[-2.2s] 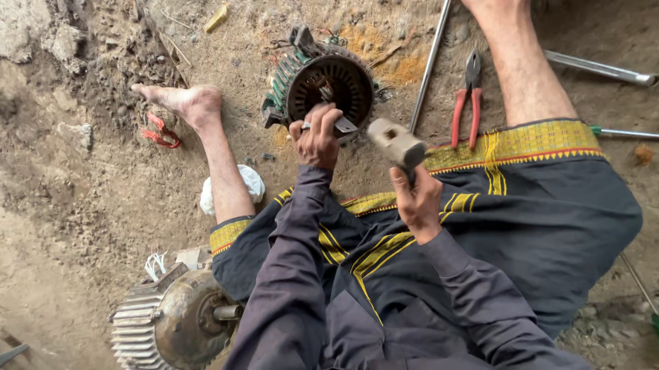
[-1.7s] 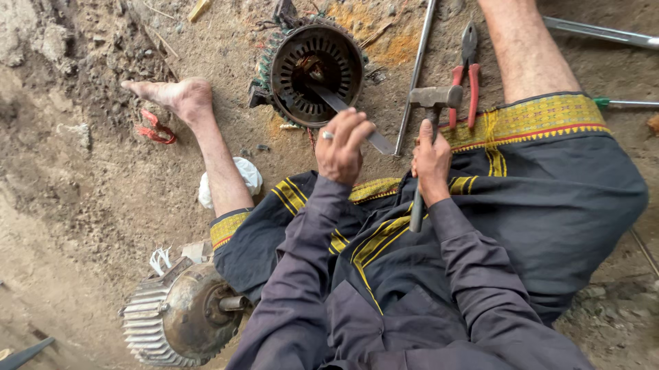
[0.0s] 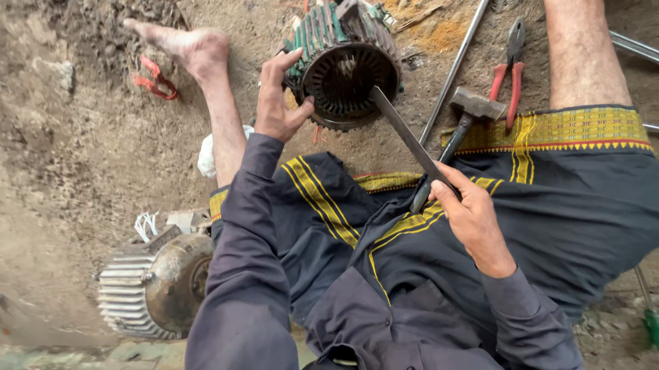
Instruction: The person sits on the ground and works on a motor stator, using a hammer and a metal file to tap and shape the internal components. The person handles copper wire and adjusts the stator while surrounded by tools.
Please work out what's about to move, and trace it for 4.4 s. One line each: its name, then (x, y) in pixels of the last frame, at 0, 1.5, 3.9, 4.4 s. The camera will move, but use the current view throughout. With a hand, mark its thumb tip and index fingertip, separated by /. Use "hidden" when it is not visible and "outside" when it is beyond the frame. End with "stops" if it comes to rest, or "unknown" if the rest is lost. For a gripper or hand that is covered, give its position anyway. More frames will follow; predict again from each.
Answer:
flat metal file: (412, 142) (380, 172) hidden (336, 132)
green finned motor stator: (342, 68) hidden hidden (361, 75)
right hand: (435, 187)/(430, 164) (397, 171)/(400, 154) (357, 129)/(351, 115) (350, 122)/(349, 107)

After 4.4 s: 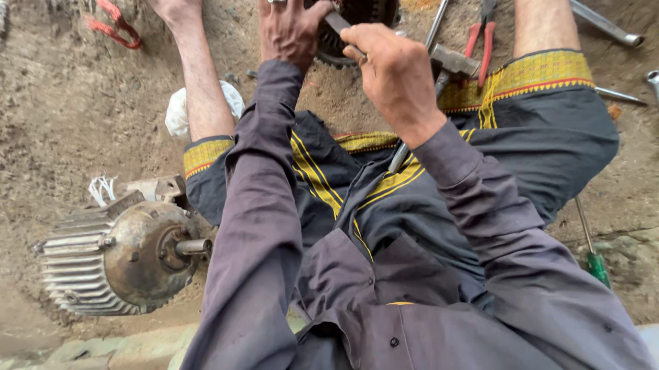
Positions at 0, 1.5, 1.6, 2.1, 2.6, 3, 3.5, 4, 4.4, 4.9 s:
short-handled sledge hammer: (446, 75) (437, 78) (424, 70) (446, 85) (440, 52) outside outside (434, 86) (400, 66) (403, 69)
flat metal file: (344, 31) (353, 20) (351, 19) (354, 20) (349, 19) (344, 20) (358, 24) (355, 25) (350, 23) (352, 35)
green finned motor stator: (348, 21) outside outside outside outside outside stops
left hand: (318, 14)/outside outside outside outside/(323, 0) outside (332, 4)/outside (387, 14)/(369, 30) (384, 4)/(370, 25) (380, 4)/(368, 24) (372, 17)/(359, 31)
right hand: (345, 50)/(346, 31) (419, 113)/(422, 107) (419, 106)/(418, 116) (428, 115)/(422, 111) (389, 80)/(413, 89) (373, 34)/(376, 35) (389, 46)/(394, 37) (420, 112)/(419, 105) (395, 100)/(399, 109) (394, 89)/(392, 90)

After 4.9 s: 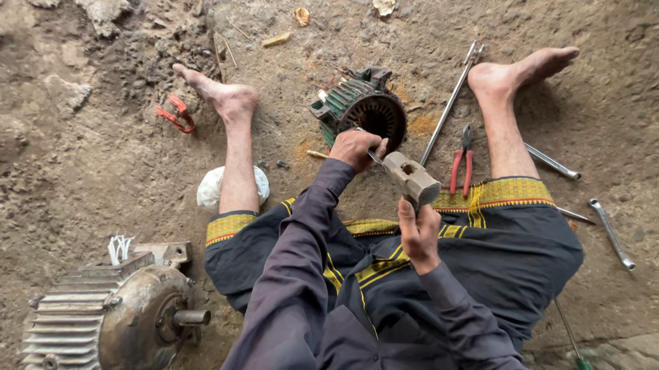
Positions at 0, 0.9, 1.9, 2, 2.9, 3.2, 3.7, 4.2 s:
short-handled sledge hammer: (411, 183) (433, 215) stops
flat metal file: (371, 153) (383, 169) (416, 217) (415, 207) (398, 176) (391, 175) (389, 172) (364, 181)
left hand: (384, 142)/(373, 149) (394, 157)/(380, 166) (440, 232)/(429, 228) (437, 228)/(428, 222) (416, 175)/(404, 184) (406, 168)/(395, 180) (412, 175)/(401, 179) (383, 186)/(372, 190)
right hand: (404, 196)/(400, 197) (428, 227)/(421, 236) (425, 219)/(416, 231) (423, 224)/(414, 236) (422, 225)/(418, 239) stops

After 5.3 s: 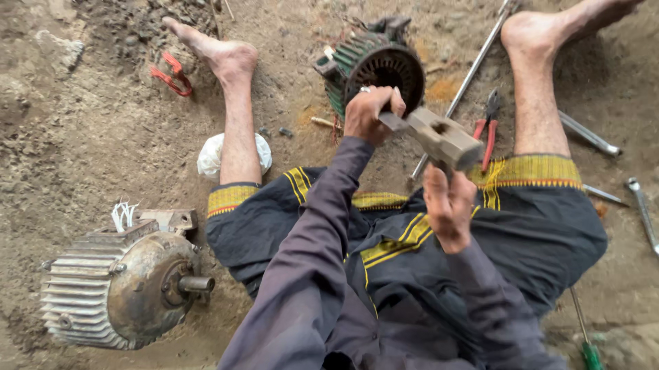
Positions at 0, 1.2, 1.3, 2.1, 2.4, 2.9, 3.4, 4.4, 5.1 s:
short-handled sledge hammer: (444, 144) (442, 156) (421, 137) (429, 134) (410, 135) (422, 136) (444, 164) (469, 169) (468, 170)
flat metal file: (384, 115) (385, 111) (380, 109) (385, 113) (385, 113) (385, 114) (381, 126) (398, 153) (395, 145)
left hand: (400, 103)/(395, 110) (402, 96)/(391, 101) (401, 105)/(398, 94) (405, 102)/(406, 85) (409, 98)/(407, 86) (392, 109)/(397, 80) (373, 130)/(386, 115) (407, 192)/(421, 183) (394, 177)/(416, 165)
right hand: (435, 167)/(426, 172) (430, 174)/(420, 176) (415, 162)/(416, 174) (418, 160)/(413, 166) (403, 161)/(405, 161) (417, 154)/(412, 164) (439, 182)/(432, 177) (463, 183)/(448, 194) (463, 182)/(449, 194)

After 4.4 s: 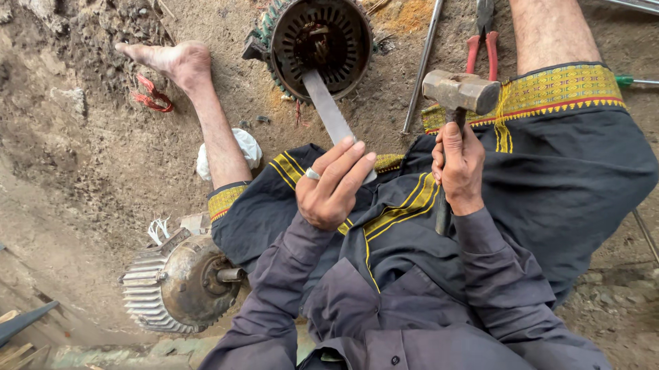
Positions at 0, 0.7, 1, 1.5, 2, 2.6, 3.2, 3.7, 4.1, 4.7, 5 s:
short-handled sledge hammer: (458, 105) (458, 106) (458, 106) (446, 109) (453, 91) (409, 116) (452, 113) (454, 118) (451, 117) (423, 146) (413, 137)
flat metal file: (337, 125) (325, 119) (313, 87) (329, 81) (363, 55) (336, 95) (337, 90) (333, 112) (323, 101) (321, 96) (322, 92)
left hand: (362, 165)/(369, 154) (338, 154)/(353, 137) (307, 102)/(323, 75) (358, 80)/(345, 76) (371, 62)/(365, 61) (361, 61)/(354, 75) (364, 53)/(359, 90) (361, 84)/(353, 116) (340, 66)/(342, 93) (340, 60)/(339, 90) (341, 57)/(339, 86)
right hand: (451, 126)/(440, 141) (452, 125)/(441, 141) (451, 127)/(442, 143) (440, 132)/(432, 145) (441, 131)/(428, 117) (404, 144)/(398, 158) (442, 147)/(429, 151) (443, 150)/(430, 156) (444, 151)/(429, 158) (407, 179)/(400, 152) (409, 176)/(411, 153)

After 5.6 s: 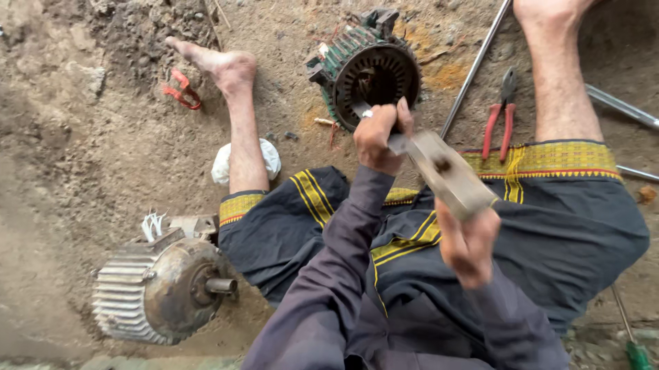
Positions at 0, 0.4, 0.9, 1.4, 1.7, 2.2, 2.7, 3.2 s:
short-handled sledge hammer: (451, 178) (459, 190) (487, 237) (429, 171) (502, 262) (521, 275) (524, 273) (508, 261)
right hand: (447, 212)/(444, 205) (444, 221)/(449, 208) (445, 255)/(451, 229) (425, 208)/(426, 200) (465, 262)/(453, 252) (460, 259)/(450, 254) (458, 264)/(445, 254) (435, 215)/(432, 219)

